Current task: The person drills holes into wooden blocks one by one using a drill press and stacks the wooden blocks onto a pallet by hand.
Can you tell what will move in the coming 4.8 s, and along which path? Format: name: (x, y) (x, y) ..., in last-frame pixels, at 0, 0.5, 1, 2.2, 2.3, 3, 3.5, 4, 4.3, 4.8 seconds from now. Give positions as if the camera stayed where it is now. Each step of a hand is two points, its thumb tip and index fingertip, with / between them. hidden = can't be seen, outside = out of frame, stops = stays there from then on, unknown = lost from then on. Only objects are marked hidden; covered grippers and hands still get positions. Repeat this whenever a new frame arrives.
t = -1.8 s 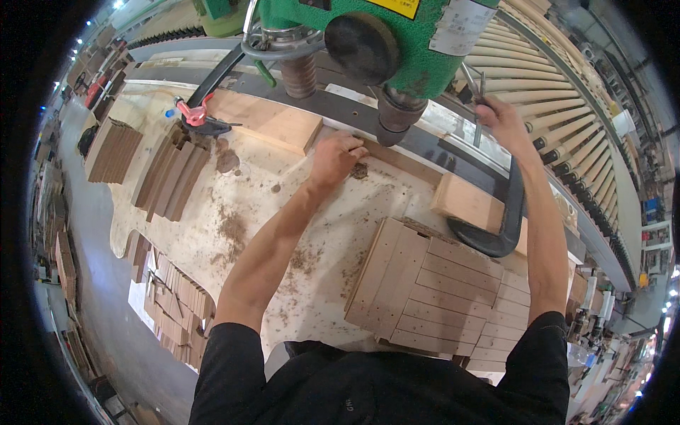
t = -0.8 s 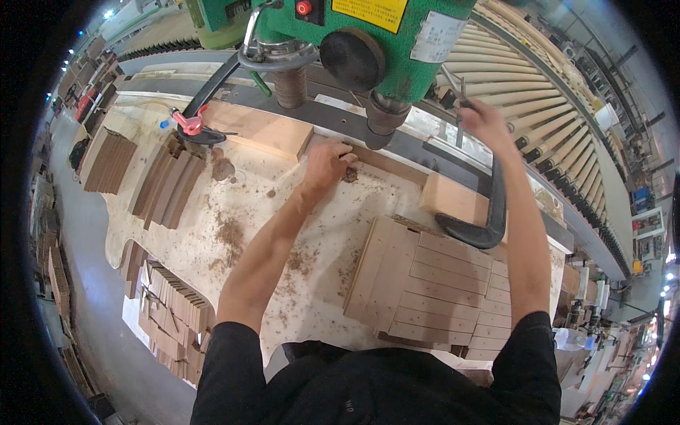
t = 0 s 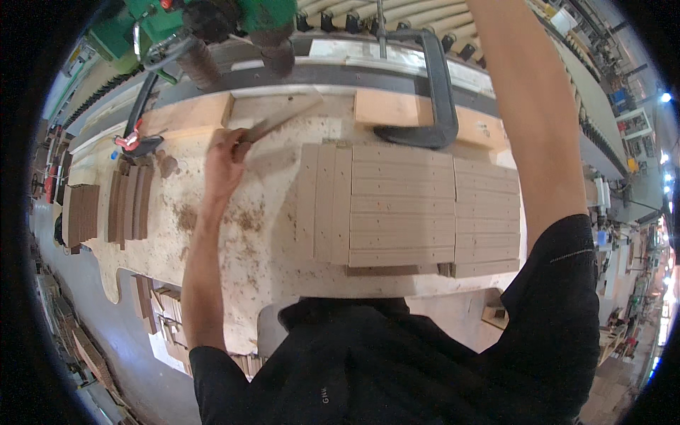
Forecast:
narrow brown wooden block: (278, 118) (401, 295) (408, 292) (379, 284) stops
narrow brown wooden block: hidden hidden hidden hidden (144, 178) (135, 188) (259, 129) (292, 97) (288, 97) (294, 98)
left hand: (257, 137)/(259, 126) (327, 297)/(337, 277) (345, 279)/(351, 265) (155, 182)/(144, 175) (149, 187)/(135, 181) (148, 194)/(141, 192) (247, 137)/(244, 127) (286, 106)/(289, 96) (281, 103)/(278, 91) (280, 103)/(279, 77)
right hand: outside (540, 219)/(531, 197) (415, 305)/(403, 296) (424, 317)/(411, 303) (421, 314)/(409, 301) (404, 309)/(393, 294) (439, 267)/(427, 248) (481, 201)/(472, 170) (476, 68)/(461, 60) outside

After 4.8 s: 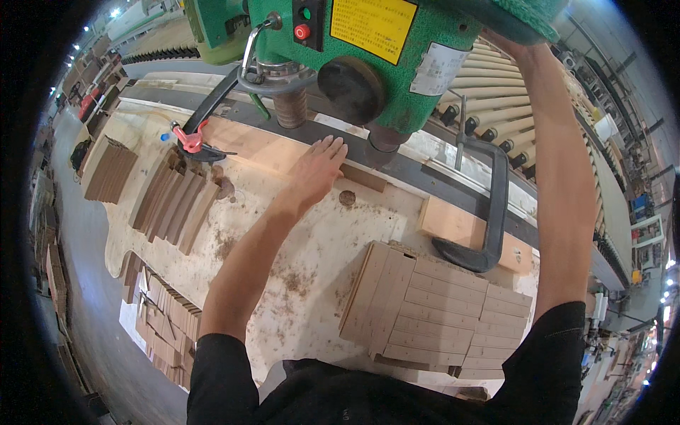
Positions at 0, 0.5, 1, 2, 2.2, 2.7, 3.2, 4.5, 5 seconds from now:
drill press feed lever: (491, 37) (488, 64) (484, 89) (407, 116) (414, 109) (483, 75) (488, 80) (422, 113) hidden
narrow brown wooden block: (353, 173) (351, 173) (354, 172) (351, 171) (351, 171) (341, 168) (378, 184) (382, 186) (383, 183)
left hand: (338, 173)/(344, 147) (338, 172)/(344, 145) (339, 171)/(345, 145) (337, 171)/(343, 145) (338, 171)/(344, 145) (315, 163)/(326, 135) (351, 179)/(353, 142) (356, 180)/(363, 140) (355, 186)/(357, 172)
right hand: outside outside (514, 107)/(506, 104) (403, 112)/(409, 109) (408, 114)/(413, 109) (521, 95)/(518, 88) (516, 101)/(513, 95) (419, 122)/(426, 118) (539, 42)/(536, 33)

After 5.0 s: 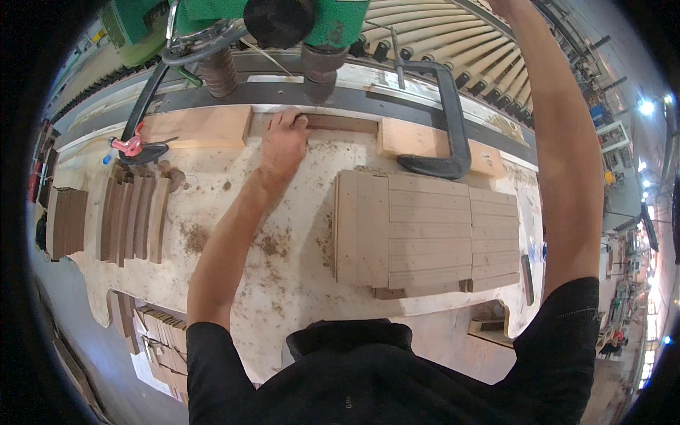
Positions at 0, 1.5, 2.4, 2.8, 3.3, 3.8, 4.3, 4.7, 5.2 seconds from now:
narrow brown wooden block: (331, 123) (416, 306) stops
narrow brown wooden block: hidden hidden hidden hidden hidden hidden (164, 207) (202, 194) (296, 134)
left hand: (303, 134)/(302, 119) (392, 319)/(404, 308) (459, 369)/(479, 358) (471, 372)/(485, 360) (476, 378)/(489, 367) (460, 377)/(476, 365) (198, 218)/(181, 205) (200, 210)/(194, 200) (283, 141)/(288, 133)
right hand: outside (403, 325)/(388, 326) (357, 376)/(347, 382) (359, 376)/(350, 379) (370, 380)/(361, 383) (350, 368)/(341, 370) (378, 352)/(358, 346) (493, 195)/(471, 189) (484, 66)/(465, 66)

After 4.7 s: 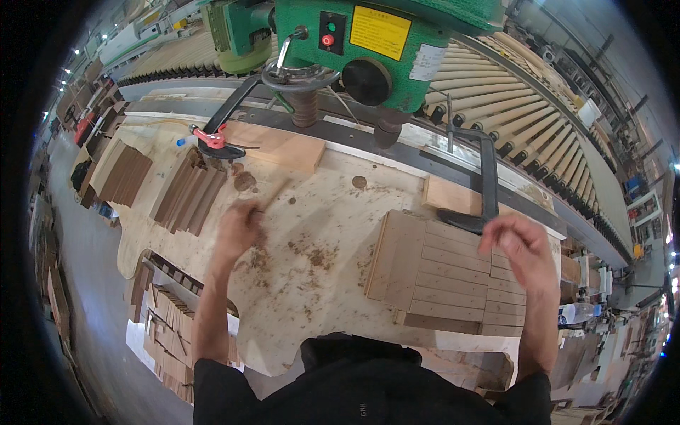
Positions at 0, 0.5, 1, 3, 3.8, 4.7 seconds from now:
drill press feed lever: hidden hidden hidden (424, 99) (411, 101) (457, 70)
narrow brown wooden block: (266, 202) (356, 174) (359, 168) (357, 164) (352, 165) (382, 173)
left hand: (260, 213)/(257, 204) (343, 177)/(349, 172) (343, 172)/(351, 167) (345, 165)/(347, 140) (345, 166)/(347, 139) (357, 170)/(354, 134)
right hand: (503, 237)/(488, 233) (511, 136)/(497, 136) (488, 111)/(476, 116) (432, 117)/(432, 114) (418, 118)/(421, 113) (488, 83)/(487, 79)

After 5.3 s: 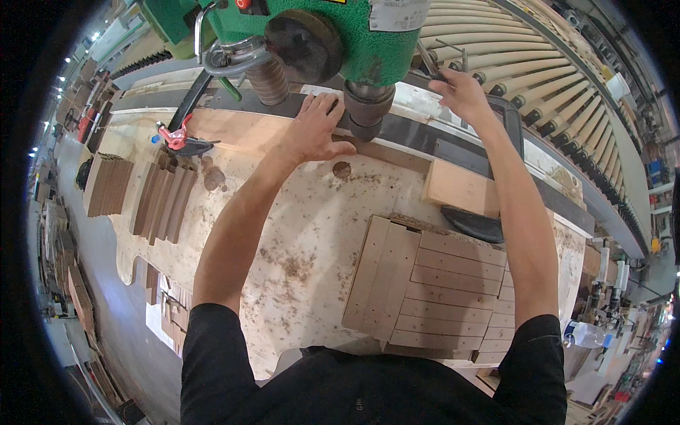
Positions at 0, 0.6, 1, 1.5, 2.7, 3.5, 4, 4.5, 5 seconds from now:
drill press feed lever: (427, 61) (409, 74) (465, 49) hidden hidden hidden hidden hidden hidden
narrow brown wooden block: (385, 153) (385, 155) (380, 152) (379, 163) (419, 353) (420, 330) (415, 332) (411, 330) (400, 330)
left hand: (351, 151)/(342, 101) (352, 151)/(346, 101) (351, 150)/(343, 107) (341, 165)/(345, 154) (363, 347)/(369, 338) (386, 342)/(371, 317) (379, 345)/(371, 319) (374, 343)/(372, 324) (359, 339)/(359, 326)
right hand: (429, 85)/(436, 83) (391, 75)/(401, 68) (487, 74)/(490, 70) outside (459, 364)/(466, 357) (444, 375)/(456, 364) (437, 372)/(452, 349) (436, 370)/(449, 345) (439, 368)/(448, 345)

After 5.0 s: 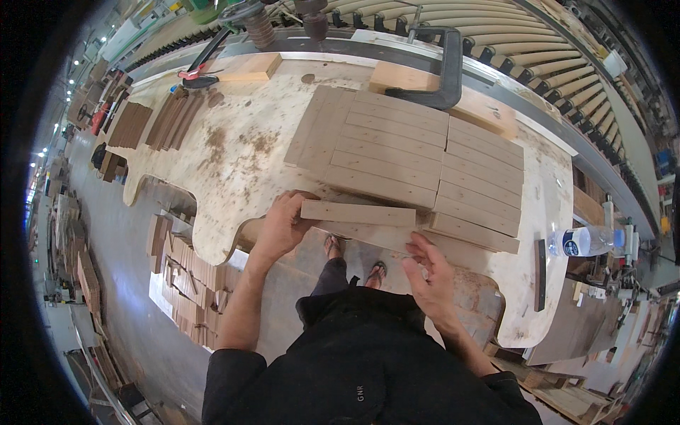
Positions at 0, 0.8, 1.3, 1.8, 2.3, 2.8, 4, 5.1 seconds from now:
narrow brown wooden block: (358, 214) (355, 219) (376, 202) (368, 230) (367, 228) (334, 261) (354, 204) (341, 220)
left hand: (316, 220)/(315, 202) (313, 218)/(311, 223) (337, 212)/(325, 216) (345, 205)/(324, 209) (340, 207)/(320, 208) (321, 224)/(304, 207) (309, 188)/(303, 188) (295, 211)/(297, 201)
right hand: (405, 263)/(415, 237) (407, 236)/(413, 229) (414, 217)/(435, 211) (410, 226)/(426, 220) (406, 231)/(420, 200) (392, 242)/(407, 207) (396, 234)/(410, 207) (386, 234)/(391, 226)

